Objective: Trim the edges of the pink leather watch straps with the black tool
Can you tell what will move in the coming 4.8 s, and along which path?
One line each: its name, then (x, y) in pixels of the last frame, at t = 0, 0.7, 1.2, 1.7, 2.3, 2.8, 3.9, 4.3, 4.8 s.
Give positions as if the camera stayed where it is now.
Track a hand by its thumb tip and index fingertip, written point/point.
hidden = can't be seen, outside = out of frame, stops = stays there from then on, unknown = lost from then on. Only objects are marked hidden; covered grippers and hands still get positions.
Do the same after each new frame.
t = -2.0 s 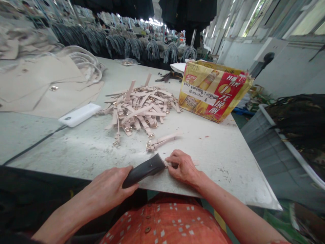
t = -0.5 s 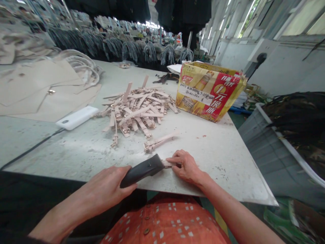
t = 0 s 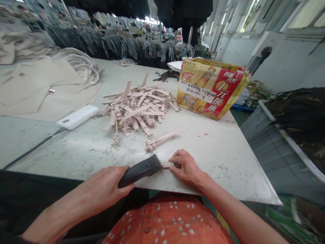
black electric trimmer: (141, 170) (155, 160) (154, 167) (144, 165) (146, 161) (151, 155) (142, 173) (135, 172) (136, 170)
pink leather buckle strap: (171, 165) (177, 164) (177, 164) (175, 163) (174, 163) (171, 162) (171, 169) (163, 168) (164, 168)
left hand: (131, 185)/(130, 185) (145, 173)/(141, 173) (141, 180)/(138, 180) (136, 177)/(132, 178) (139, 174)/(134, 176) (143, 167)/(139, 168) (130, 189)/(126, 191) (125, 187)/(120, 191) (128, 186)/(122, 189)
right hand: (170, 169)/(166, 165) (172, 170)/(168, 149) (171, 169)/(167, 154) (173, 169)/(168, 154) (173, 169)/(168, 155) (171, 166)/(168, 160) (169, 171)/(163, 172) (162, 171)/(161, 171) (163, 160)/(162, 165)

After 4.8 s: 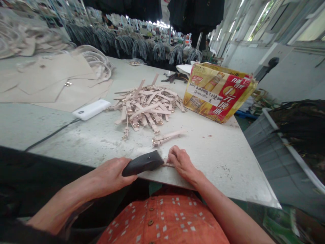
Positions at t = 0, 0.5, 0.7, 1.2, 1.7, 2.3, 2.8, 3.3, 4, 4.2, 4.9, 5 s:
black electric trimmer: (143, 163) (141, 164) (145, 165) (147, 166) (160, 166) (155, 166) (138, 166) (137, 168) (136, 172) (140, 171) (152, 166) (157, 163)
pink leather buckle strap: (169, 163) (171, 162) (173, 164) (174, 164) (177, 163) (177, 162) (195, 139) (208, 136) stops
pink leather buckle strap: (170, 138) (170, 138) (170, 138) (170, 138) (170, 138) (170, 138) (170, 138) (165, 140) (169, 159) (169, 159) (178, 160) (179, 162)
left hand: (136, 177)/(129, 179) (133, 175)/(129, 177) (136, 176)/(133, 176) (138, 178)/(135, 180) (148, 178)/(146, 178) (145, 178)/(142, 178) (131, 178)/(125, 180) (130, 181)/(125, 182) (130, 186)/(125, 187) (133, 184)/(128, 185) (144, 178)/(140, 180) (147, 175)/(143, 175)
right hand: (168, 157)/(167, 161) (170, 168)/(165, 157) (171, 169)/(164, 157) (173, 171)/(165, 154) (176, 164)/(167, 151) (174, 169)/(164, 153) (195, 142)/(189, 135) (168, 137)/(164, 134) (173, 159)/(166, 158) (171, 163)/(166, 158) (172, 166)/(168, 164) (173, 166)/(171, 164)

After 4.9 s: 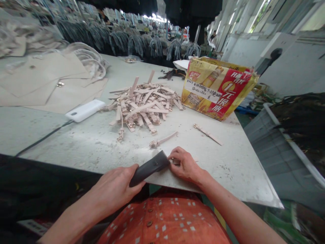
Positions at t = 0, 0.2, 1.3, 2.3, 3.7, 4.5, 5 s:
black electric trimmer: (150, 167) (155, 164) (160, 162) (158, 152) (142, 171) (140, 173) (139, 174)
pink leather buckle strap: (176, 161) (177, 162) (180, 161) (176, 158) (172, 166) stops
left hand: (141, 180)/(137, 182) (144, 177)/(141, 177) (149, 174)/(146, 174) (151, 164)/(148, 164) (133, 184)/(130, 188) unknown
right hand: (171, 166)/(166, 164) (172, 167)/(169, 164) (175, 166)/(172, 163) (177, 163)/(171, 153) (169, 170)/(164, 169) (172, 160)/(170, 164) (172, 169)/(168, 167)

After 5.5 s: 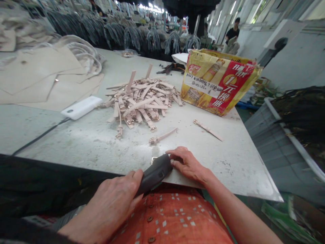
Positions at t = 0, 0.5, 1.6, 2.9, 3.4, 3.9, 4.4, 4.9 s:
black electric trimmer: (154, 174) (145, 158) (138, 166) hidden hidden (129, 171) (141, 166) (141, 164)
pink leather buckle strap: (172, 160) (168, 162) (171, 160) (211, 125) stops
pink leather buckle strap: (164, 136) (164, 136) (164, 136) (157, 140) (155, 153) (159, 159) (166, 158) (168, 159)
left hand: (136, 191)/(139, 187) (137, 172)/(132, 173) (130, 180)/(125, 182) unknown
right hand: (172, 164)/(162, 157) (176, 163)/(163, 149) (171, 165)/(165, 157) (160, 143)/(156, 140) (153, 158)/(154, 162) (161, 161)/(153, 162) (168, 159)/(163, 159) (166, 161)/(163, 159)

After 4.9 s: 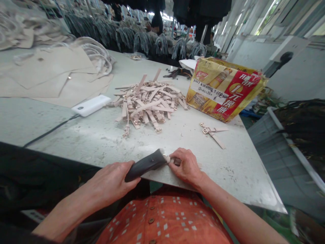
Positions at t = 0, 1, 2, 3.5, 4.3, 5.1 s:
black electric trimmer: (146, 165) (148, 163) (148, 162) (145, 157) (151, 163) (154, 160)
pink leather buckle strap: (173, 161) (174, 159) (173, 161) (174, 162) (178, 163) (179, 163)
left hand: (137, 177)/(133, 180) (138, 175)/(135, 176) (137, 173)/(135, 173) (138, 168)/(132, 168) (138, 174)/(135, 174) (142, 171)/(138, 169)
right hand: (170, 163)/(167, 161) (171, 161)/(169, 161) (171, 156)/(169, 160) (176, 165)/(174, 161) (177, 167)/(173, 152) (177, 169)/(172, 154)

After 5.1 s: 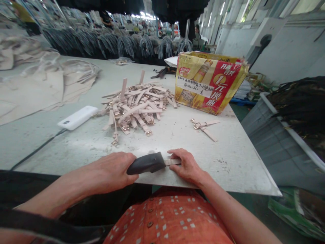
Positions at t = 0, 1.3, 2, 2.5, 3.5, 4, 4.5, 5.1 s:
black electric trimmer: (146, 163) hidden (97, 185) (105, 182) (126, 176) (106, 173) (125, 170) (138, 171)
pink leather buckle strap: (173, 162) (212, 125) stops
pink leather buckle strap: (144, 125) (144, 125) (152, 136) (158, 147) (160, 160) (161, 158) (160, 162) (164, 162)
right hand: (172, 168)/(165, 154) (177, 128)/(173, 123) (154, 140)/(151, 140) (162, 151)/(155, 147) (165, 159)/(162, 163) (163, 157)/(160, 157) (164, 160)/(159, 162) (167, 164)/(158, 163)

